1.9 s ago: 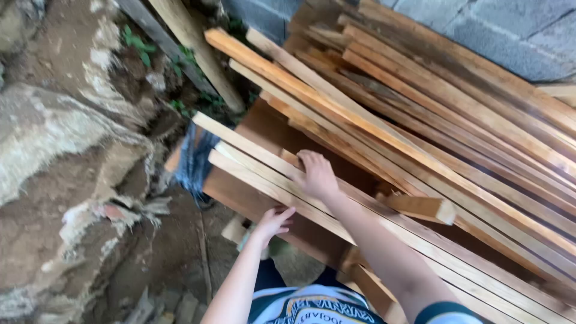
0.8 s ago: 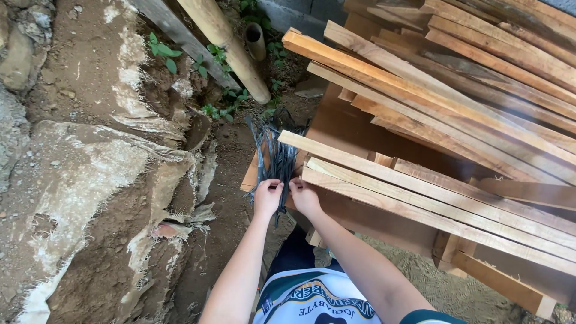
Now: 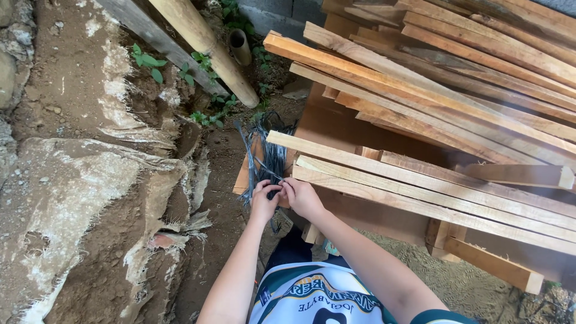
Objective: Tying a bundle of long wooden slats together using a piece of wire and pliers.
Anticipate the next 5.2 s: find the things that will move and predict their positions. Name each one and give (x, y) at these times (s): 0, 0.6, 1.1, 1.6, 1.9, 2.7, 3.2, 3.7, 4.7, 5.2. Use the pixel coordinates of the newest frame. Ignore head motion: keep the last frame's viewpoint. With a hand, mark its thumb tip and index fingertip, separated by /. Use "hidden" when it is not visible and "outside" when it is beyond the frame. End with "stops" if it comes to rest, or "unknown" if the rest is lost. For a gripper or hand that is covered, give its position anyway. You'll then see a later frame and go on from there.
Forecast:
black tie strip: (273, 175) (349, 169) (437, 200) (442, 210) (437, 211) (422, 221) (406, 209) (442, 213) (443, 197) (463, 164)
left hand: (280, 195)/(281, 190) (279, 190)/(278, 189) (328, 196)/(326, 197) (372, 205)/(363, 204) (376, 210)/(372, 206) (387, 222)/(375, 219) (403, 235)/(383, 228) (446, 247)/(450, 238) (459, 190)/(459, 192) (484, 216)/(490, 213)
right hand: (284, 184)/(280, 189) (342, 160)/(333, 160) (437, 157)/(434, 156) (423, 160)/(416, 171) (427, 161)/(421, 168) (439, 180)/(428, 174) (443, 184)/(439, 181) (450, 182)/(441, 179) (450, 187)/(438, 174) (439, 172)/(431, 174)

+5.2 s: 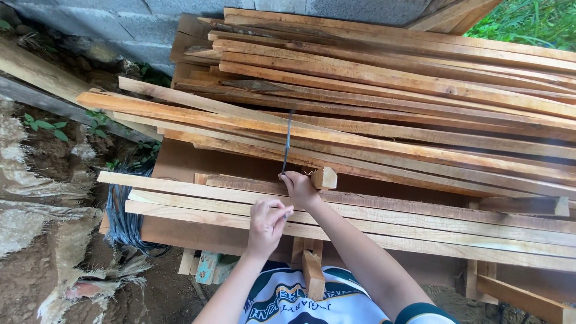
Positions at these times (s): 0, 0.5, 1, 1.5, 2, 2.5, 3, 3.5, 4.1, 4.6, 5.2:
black tie strip: (284, 167) (282, 200) (283, 201) (283, 206) (283, 206) (283, 207) (283, 206) (283, 210) (286, 210) (286, 206) (285, 199)
left hand: (291, 212)/(294, 208) (287, 164)/(289, 163) (276, 177)/(277, 176) (285, 192)/(285, 193) (284, 191)/(284, 197) (282, 191)/(281, 193) (283, 187)/(279, 195) (284, 191)/(283, 206) (288, 202)/(281, 218) (286, 178)/(293, 187) (283, 199)/(284, 215)
right hand: (282, 177)/(280, 180) (283, 180)/(281, 182) (287, 173)/(283, 181) (287, 172)/(282, 175) (290, 191)/(281, 184) (289, 193)/(285, 190) (287, 177)/(282, 182) (288, 168)/(285, 174) (282, 174)/(290, 178) (289, 173)/(289, 183) (286, 177)/(287, 182)

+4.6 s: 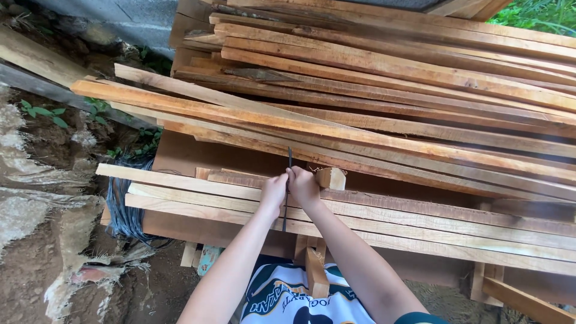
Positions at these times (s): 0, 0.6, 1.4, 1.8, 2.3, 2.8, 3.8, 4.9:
left hand: (287, 175)/(294, 184) (283, 197)/(284, 213) (286, 182)/(286, 200) (289, 201)/(289, 218) (282, 173)/(281, 183) (284, 184)/(282, 184) (285, 187)/(288, 196) (287, 189)/(290, 195)
right hand: (290, 170)/(290, 179) (287, 173)/(287, 177) (289, 164)/(285, 173) (289, 168)/(286, 174) (287, 163)/(281, 172) (283, 167)/(284, 171) (284, 171)/(286, 177) (285, 181)/(286, 186)

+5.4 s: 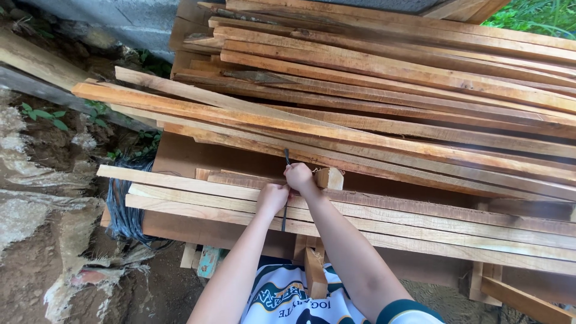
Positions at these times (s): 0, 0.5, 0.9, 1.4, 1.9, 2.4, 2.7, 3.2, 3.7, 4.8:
left hand: (289, 189)/(291, 197) (286, 188)/(289, 197) (265, 190)/(270, 206) (286, 219)/(281, 239) (263, 158)/(261, 161) (276, 178)/(279, 169) (275, 179)/(278, 176) (279, 176)/(280, 175) (281, 178)/(282, 178) (272, 173)/(272, 173)
right hand: (290, 170)/(292, 180) (286, 176)/(285, 182) (289, 169)/(282, 174) (289, 170)/(284, 174) (279, 170)/(284, 180) (282, 172)/(282, 182) (283, 172)/(280, 177) (285, 169)/(284, 175) (288, 177)/(281, 172) (295, 194)/(301, 198)

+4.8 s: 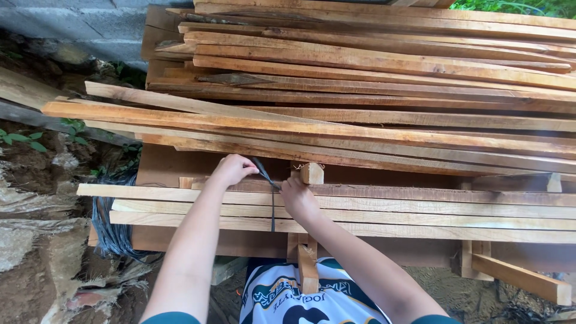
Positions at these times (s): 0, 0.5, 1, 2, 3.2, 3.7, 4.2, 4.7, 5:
black tie strip: (273, 194) (273, 200) (273, 194) (273, 201) (260, 196) stops
left hand: (255, 172)/(255, 172) (263, 170)/(261, 169) (266, 172)/(264, 170) (271, 178)/(267, 176) (270, 232)/(266, 182) (234, 225)/(217, 195) (135, 242)/(134, 232) (129, 243)/(126, 233) (126, 241)/(125, 234)
right hand: (280, 190)/(286, 194) (270, 185)/(274, 171) (271, 160)/(267, 169) (263, 165)/(268, 151) (280, 239)/(272, 185) (228, 212)/(224, 180) (136, 226)/(135, 215) (124, 234)/(139, 229) (132, 232)/(150, 233)

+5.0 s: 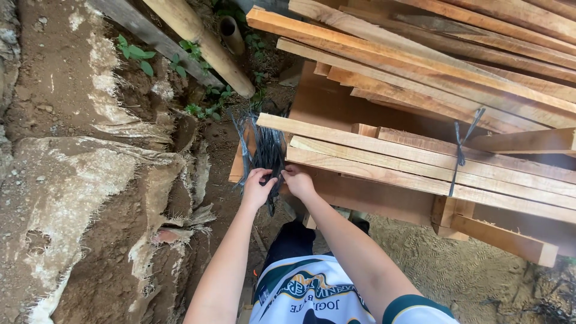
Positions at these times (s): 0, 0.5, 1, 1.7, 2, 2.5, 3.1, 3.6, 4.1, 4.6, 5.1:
small bunch of black tie strips: (280, 173) (292, 169) (333, 175) (476, 197) (531, 210) outside outside outside outside stops
left hand: (276, 180)/(272, 173) (275, 177)/(270, 173) (272, 176)/(264, 173) (429, 179)/(438, 176) (512, 221)/(507, 195) (568, 212)/(548, 200) outside outside (572, 208)/(559, 202) (573, 217)/(566, 204) (572, 207)/(567, 202)
right hand: (277, 172)/(284, 177) (288, 172)/(289, 172) (358, 184)/(355, 189) (519, 205)/(514, 198) (570, 225)/(561, 219) outside outside outside outside outside outside/(574, 206)

